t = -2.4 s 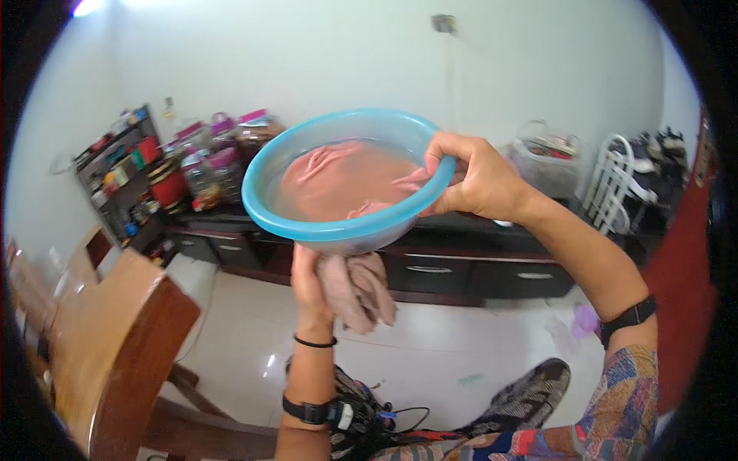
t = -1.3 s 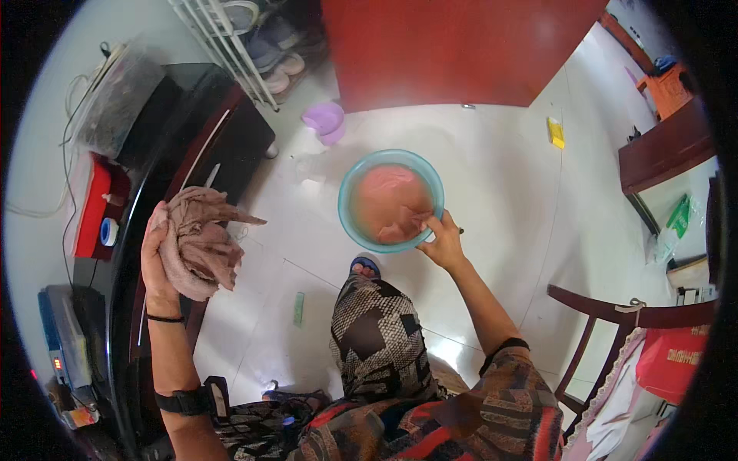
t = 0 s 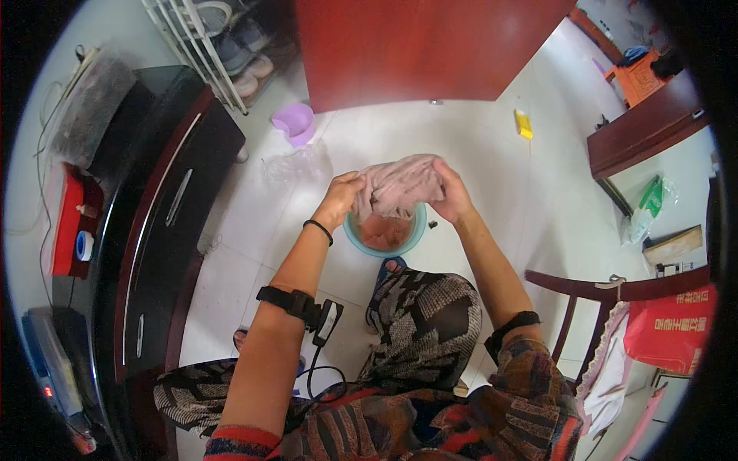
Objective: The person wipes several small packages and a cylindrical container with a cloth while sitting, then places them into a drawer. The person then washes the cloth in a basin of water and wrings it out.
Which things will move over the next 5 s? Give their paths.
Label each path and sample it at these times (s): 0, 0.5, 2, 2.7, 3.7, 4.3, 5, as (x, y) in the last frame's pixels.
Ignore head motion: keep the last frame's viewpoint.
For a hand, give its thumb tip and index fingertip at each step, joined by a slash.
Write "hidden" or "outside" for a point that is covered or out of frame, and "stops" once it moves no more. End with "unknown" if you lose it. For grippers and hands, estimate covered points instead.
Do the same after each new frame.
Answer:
brownish-pink wiping cloth: (398, 187) (379, 220) (383, 221) (386, 222) (388, 226) (381, 229) (392, 217)
left hand: (362, 178)/(368, 178) (371, 232)/(372, 216) (368, 220)/(374, 209) (376, 199)/(384, 203) (383, 206)/(390, 210) (367, 236)/(371, 219) (375, 200)/(380, 195)
right hand: (434, 162)/(420, 162) (388, 224)/(384, 204) (391, 222)/(391, 212) (394, 207)/(389, 195) (386, 206)/(389, 205) (392, 228)/(392, 222) (419, 191)/(400, 194)

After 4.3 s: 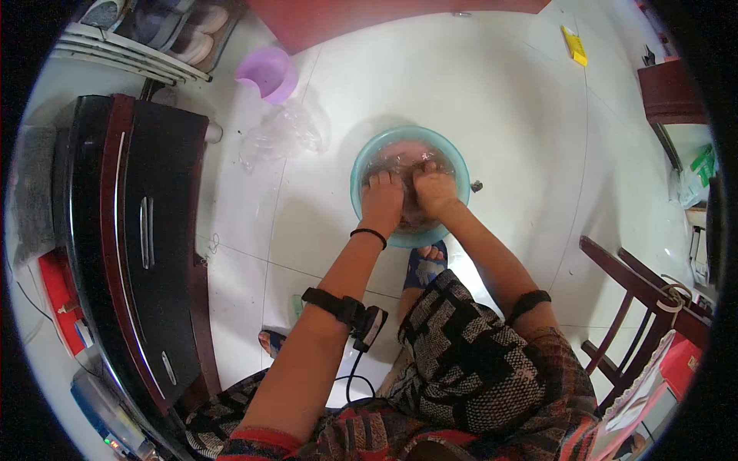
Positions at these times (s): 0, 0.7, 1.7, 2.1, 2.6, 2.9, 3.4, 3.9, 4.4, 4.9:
brownish-pink wiping cloth: (408, 191) (421, 187) (419, 188) (421, 192) (401, 193) (405, 202) (419, 194) (404, 178) (425, 191) (426, 195)
left hand: (390, 203)/(393, 181) (394, 166)/(401, 154) (415, 160)/(401, 152) (404, 171)/(404, 164) (388, 159)/(405, 155) (398, 165)/(416, 164) (401, 165)/(414, 172) (390, 206)/(390, 190) (430, 202)/(434, 181) (408, 198)/(410, 186)
right hand: (422, 189)/(421, 180) (456, 149)/(429, 151) (440, 164)/(419, 162) (439, 161)/(423, 158) (416, 204)/(405, 181) (405, 210)/(401, 193) (418, 153)/(415, 161) (422, 193)/(424, 184) (422, 212)/(419, 168) (435, 192)/(430, 172)

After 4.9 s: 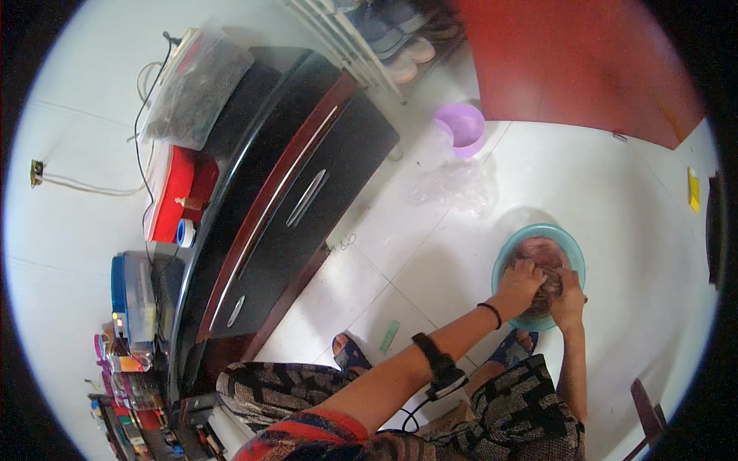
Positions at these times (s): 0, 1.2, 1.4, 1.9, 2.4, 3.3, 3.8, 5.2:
brownish-pink wiping cloth: (544, 288) (558, 284) (546, 271) (558, 294) (552, 285) (562, 283) (559, 283) (552, 312)
left hand: (530, 285)/(535, 276) (543, 296)/(555, 271) (529, 282)/(533, 265) (547, 302)/(559, 283) (540, 295)/(556, 261) (555, 311)/(555, 265) (564, 304)/(568, 293) (354, 242)/(336, 252)
right hand: (552, 289)/(556, 271) (561, 295)/(563, 267) (572, 293)/(569, 268) (573, 269)/(554, 261) (564, 271)/(556, 260) (569, 265)/(564, 251) (577, 279)/(559, 271) (573, 284)/(570, 282)

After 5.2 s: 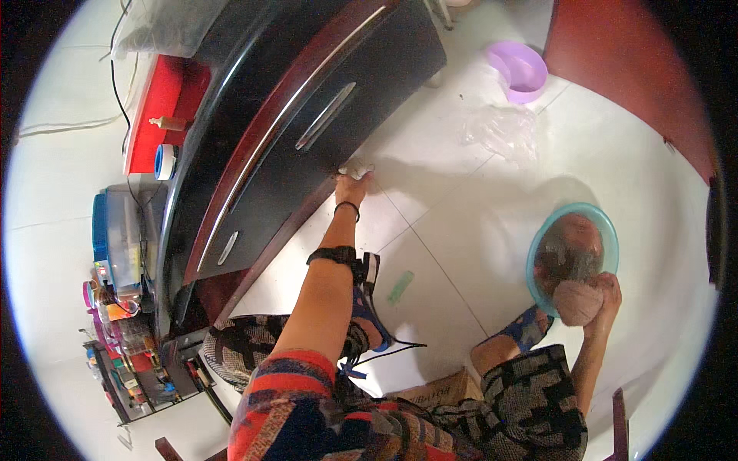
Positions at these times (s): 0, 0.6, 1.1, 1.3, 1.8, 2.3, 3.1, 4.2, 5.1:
brownish-pink wiping cloth: (577, 302) (575, 301) (567, 305) (567, 305) (552, 297) (552, 296) (553, 288) (564, 281) (603, 234)
clear plastic bag: (503, 133) (503, 133) (503, 133) (491, 139) (519, 151) (585, 154) (651, 182) (597, 157) (597, 157)
thin tangled wire: (360, 172) (461, 241) (510, 141) hidden hidden hidden (653, 197) (626, 158) (548, 155)
left hand: (370, 172)/(347, 181) (450, 237)/(446, 238) (501, 138)/(504, 119) (491, 154)/(489, 150) (502, 147)/(509, 144) (587, 152)/(593, 156) (648, 192)/(653, 150) (626, 141)/(619, 149) (536, 135)/(534, 119)
right hand: (604, 280)/(601, 276) (595, 278)/(593, 276) (594, 281)/(593, 279) (591, 284)/(591, 280) (571, 274)/(572, 271) (570, 275)/(571, 271) (574, 269)/(574, 266) (582, 261)/(581, 261) (588, 198)/(581, 166)

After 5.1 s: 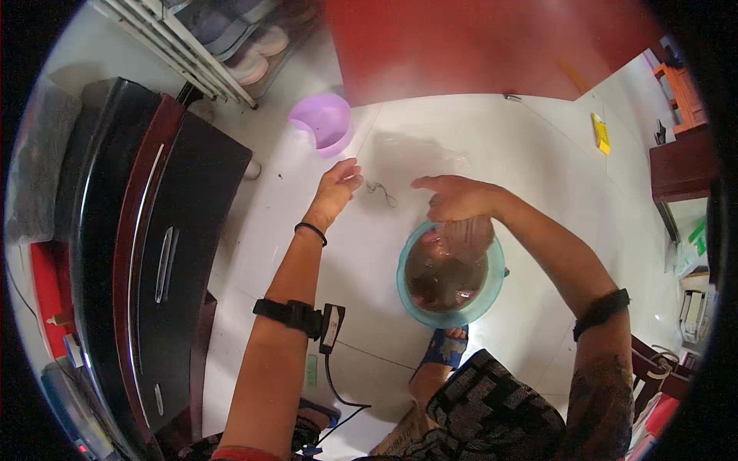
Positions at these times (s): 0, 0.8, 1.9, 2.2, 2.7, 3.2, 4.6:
brownish-pink wiping cloth: (467, 235) (509, 190) (552, 221) (457, 171) (419, 164) (418, 167) (342, 230)
thin tangled wire: (379, 191) (460, 159) (451, 154) stops
small dark red cylinder: (513, 98) (513, 98) (513, 98) (513, 98) (513, 98) (510, 95) (468, 108)
left hand: (361, 179)/(355, 162) (358, 162)/(358, 153) (428, 155)/(428, 140) (452, 163)/(452, 153) (412, 153)/(411, 151) (411, 158)/(407, 154) (307, 209)/(330, 186)
right hand: (433, 214)/(415, 186) (494, 163)/(489, 149) (551, 186)/(538, 182) (494, 164)/(479, 164) (520, 135)/(525, 122) (514, 118)/(512, 100) (486, 101)/(452, 79)

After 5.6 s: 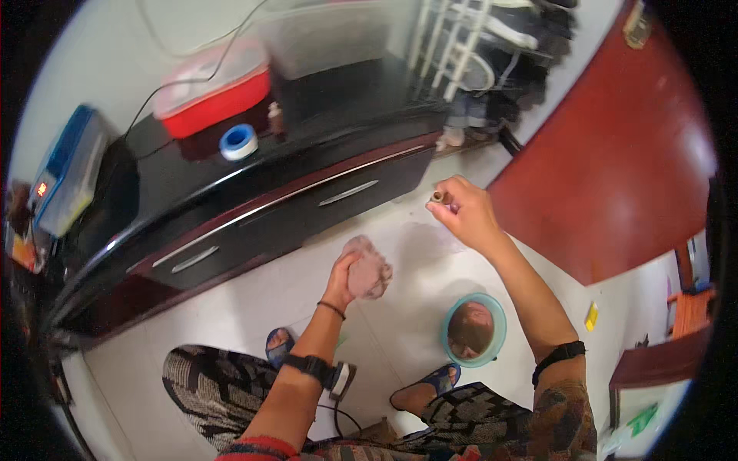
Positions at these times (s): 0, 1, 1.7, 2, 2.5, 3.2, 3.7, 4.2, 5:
brownish-pink wiping cloth: (367, 269) (367, 251) (362, 238) (418, 255) (506, 323) (517, 327) (539, 327) (524, 328) (501, 328)
black drawer with silver handle: (348, 196) (352, 224) (351, 210) (348, 196) stops
left hand: (354, 252)/(367, 246) (355, 241)/(356, 227) (349, 224)/(351, 213) (402, 238)/(411, 234) (491, 309)/(489, 306) (500, 349)/(505, 309) (536, 335)/(544, 326) (511, 330)/(525, 312) (501, 348)/(502, 340)
right hand: (432, 202)/(440, 191) (387, 180)/(386, 172) (424, 202)/(429, 194) (472, 276)/(473, 251) (527, 320)/(524, 309) (532, 316)/(526, 313) (544, 309)/(531, 300) (533, 311)/(523, 309) (511, 312)/(510, 320)

